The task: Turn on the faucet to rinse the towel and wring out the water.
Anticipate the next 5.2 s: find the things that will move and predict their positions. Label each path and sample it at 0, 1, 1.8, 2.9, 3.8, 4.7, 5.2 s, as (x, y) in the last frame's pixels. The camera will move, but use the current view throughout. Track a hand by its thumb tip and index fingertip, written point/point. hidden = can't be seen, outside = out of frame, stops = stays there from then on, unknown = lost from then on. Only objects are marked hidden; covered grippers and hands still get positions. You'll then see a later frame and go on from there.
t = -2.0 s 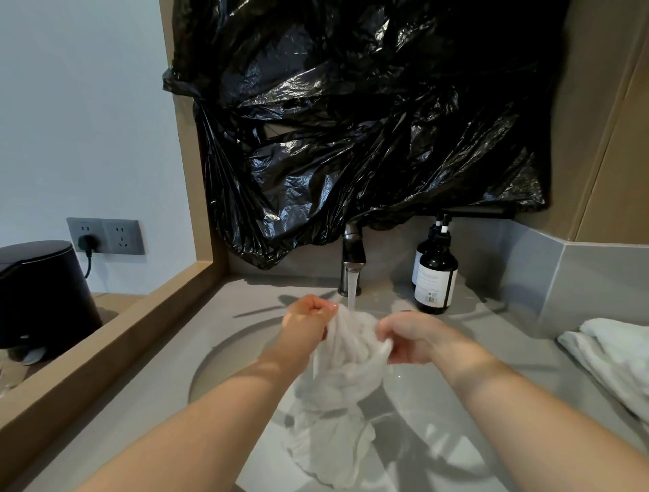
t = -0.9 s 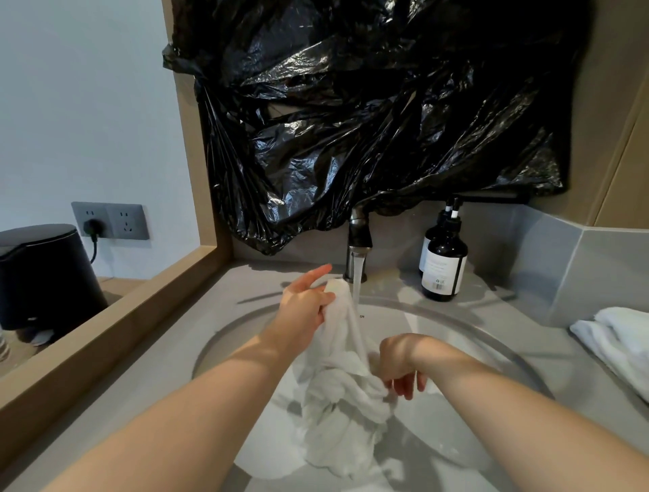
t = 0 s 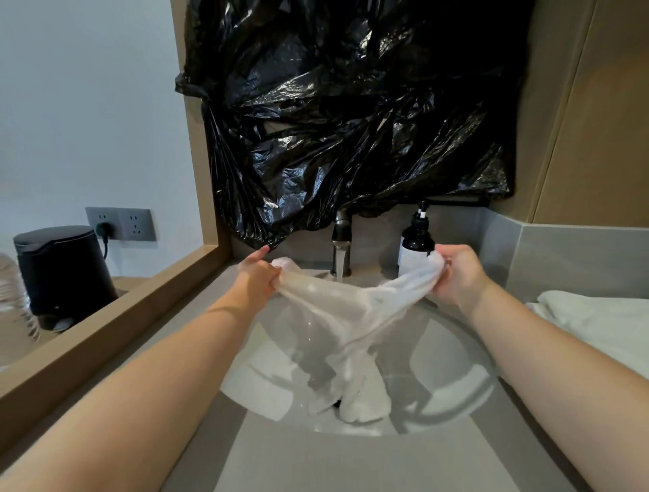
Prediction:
wet white towel: (355, 325) (358, 322) (343, 357) (337, 361) (345, 357) stops
left hand: (275, 274)/(269, 250) (270, 218)/(281, 204) (332, 296)/(339, 282) (313, 277)/(317, 262) (301, 270)/(297, 282) (274, 267)/(268, 271) (329, 292)/(329, 294)
right hand: (428, 254)/(414, 248) (457, 197)/(450, 208) (353, 289)/(340, 280) (359, 280)/(354, 277) (378, 343)/(408, 335) (410, 342)/(412, 332) (351, 299)/(358, 287)

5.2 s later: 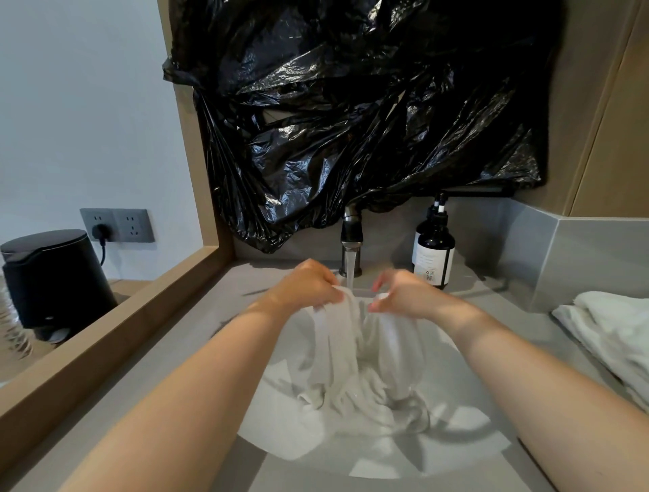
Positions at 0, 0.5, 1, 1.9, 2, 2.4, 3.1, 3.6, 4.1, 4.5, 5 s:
wet white towel: (360, 370) (366, 351) (364, 318) (363, 337) (363, 347) (359, 367) (349, 361) (352, 332) (342, 346) (352, 338) (346, 334)
left hand: (339, 297)/(339, 299) (351, 332)/(355, 297) (382, 338)/(381, 315) (338, 287)/(353, 291) (332, 282)/(344, 286) (379, 315)/(345, 340) (326, 291)/(334, 302) (356, 310)/(350, 276) (344, 325)/(340, 318) (358, 309)/(356, 292) (346, 297)/(351, 286)
right hand: (364, 304)/(371, 291) (367, 260)/(359, 266) (387, 236)/(395, 227) (380, 256)/(375, 258) (378, 297)/(370, 283) (369, 270)/(368, 270) (394, 331)/(389, 312) (369, 274)/(358, 259) (393, 309)/(393, 318) (383, 224)/(377, 185) (384, 233)/(373, 198)

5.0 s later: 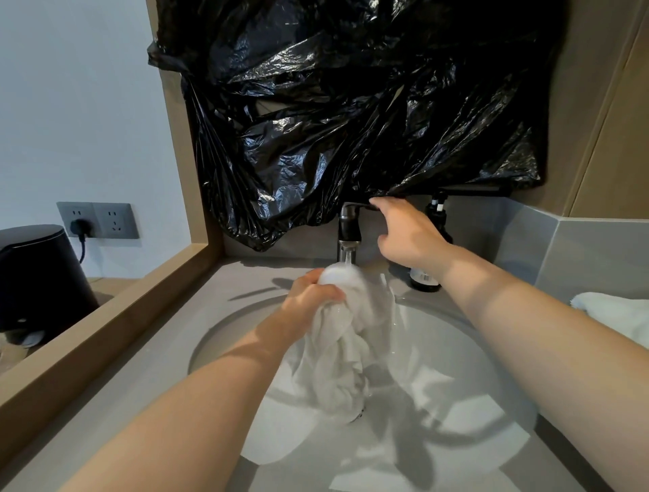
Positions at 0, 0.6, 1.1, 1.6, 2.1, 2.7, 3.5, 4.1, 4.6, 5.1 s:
wet white towel: (343, 337) (364, 348) (336, 347) (340, 355) (361, 351) (381, 353) (373, 349) (371, 354) (370, 329) (357, 367)
left hand: (343, 298)/(348, 287) (353, 286)/(358, 279) (346, 270)/(349, 283) (352, 278)/(343, 300) (352, 359)/(355, 327) (405, 354)/(407, 335) (376, 351)/(398, 342) (389, 345)/(382, 323) (345, 325)/(348, 299) (388, 360)/(395, 346)
right hand: (382, 232)/(371, 195) (394, 273)/(355, 319) (353, 332)/(359, 324) (365, 342)/(372, 318) (403, 312)/(399, 305) (400, 274)/(390, 277) (391, 275)/(393, 273) (431, 263)/(391, 301) (394, 283)/(376, 326) (388, 270)/(408, 275)

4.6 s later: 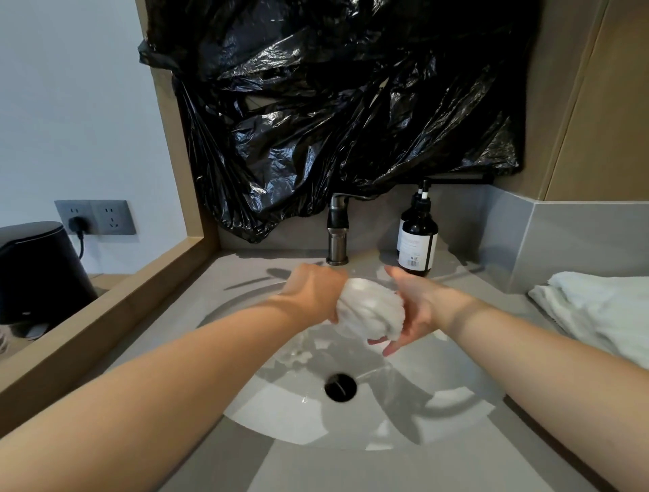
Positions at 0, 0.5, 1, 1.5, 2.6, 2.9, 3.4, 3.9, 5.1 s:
wet white towel: (360, 312) (346, 346) (348, 339) (339, 344) (339, 348) (335, 338) (360, 301) (340, 326) (304, 332)
left hand: (335, 309)/(338, 284) (375, 337)/(382, 326) (369, 313)/(392, 328) (372, 326)/(365, 325) (362, 336)/(370, 343) (367, 326)/(388, 326) (340, 309)/(348, 297) (319, 311)/(336, 296) (324, 328)/(325, 313)
right hand: (382, 268)/(366, 310) (374, 255)/(393, 258) (367, 255)/(382, 258) (361, 254)/(352, 259) (361, 262)/(378, 264) (361, 249)/(378, 258) (374, 231)/(359, 288) (346, 358)/(342, 297) (367, 260)/(355, 279)

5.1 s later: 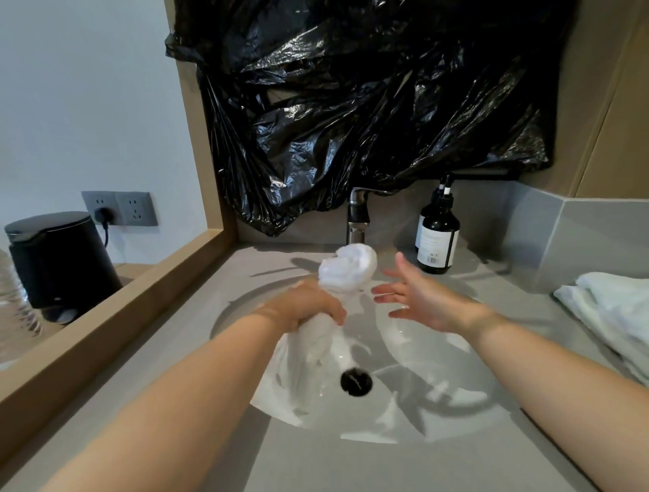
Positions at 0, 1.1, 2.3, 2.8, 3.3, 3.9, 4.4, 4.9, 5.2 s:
wet white towel: (322, 325) (341, 294) (356, 313) (346, 296) (341, 278) (358, 272) (344, 275) (342, 288) (339, 278)
left hand: (344, 321)/(344, 307) (351, 268)/(341, 270) (338, 251)/(351, 257) (356, 277)/(341, 269) (365, 262)/(337, 275) (344, 239)/(348, 248) (337, 253)/(338, 251) (343, 279)/(329, 273) (347, 265)/(332, 257)
right hand: (388, 254)/(374, 274) (343, 315)/(348, 301) (371, 261)/(328, 304) (369, 324)/(366, 320) (370, 308)/(372, 301) (400, 274)/(379, 300) (364, 284)/(333, 302) (370, 318)/(362, 309) (370, 308)/(365, 295)

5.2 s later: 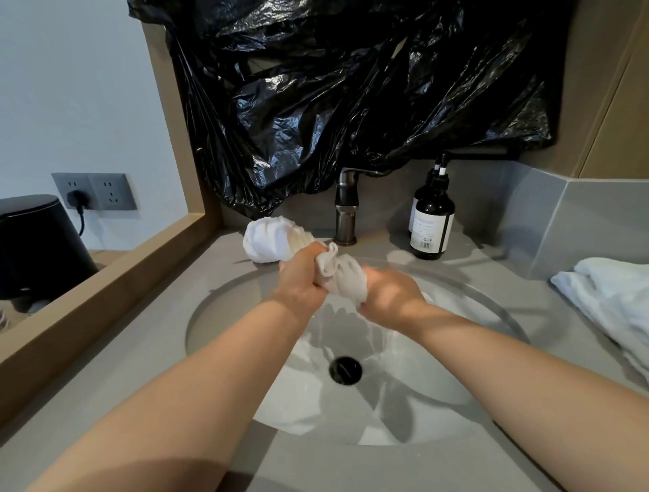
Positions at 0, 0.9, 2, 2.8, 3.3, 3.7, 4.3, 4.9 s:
wet white towel: (327, 266) (324, 256) (315, 253) (349, 254) (351, 266) (333, 303) (329, 310) (358, 271)
left hand: (334, 252)/(320, 243) (327, 238)/(320, 237) (308, 231)/(306, 233) (319, 273)/(345, 237) (318, 236)/(363, 215) (344, 308)/(351, 290) (349, 307)/(376, 302) (357, 281)/(345, 260)
right hand: (358, 297)/(353, 283) (358, 309)/(365, 289) (369, 309)/(368, 296) (383, 231)/(342, 275) (396, 224)/(370, 280) (397, 215)/(404, 244) (385, 216)/(401, 223) (406, 209)/(382, 248)

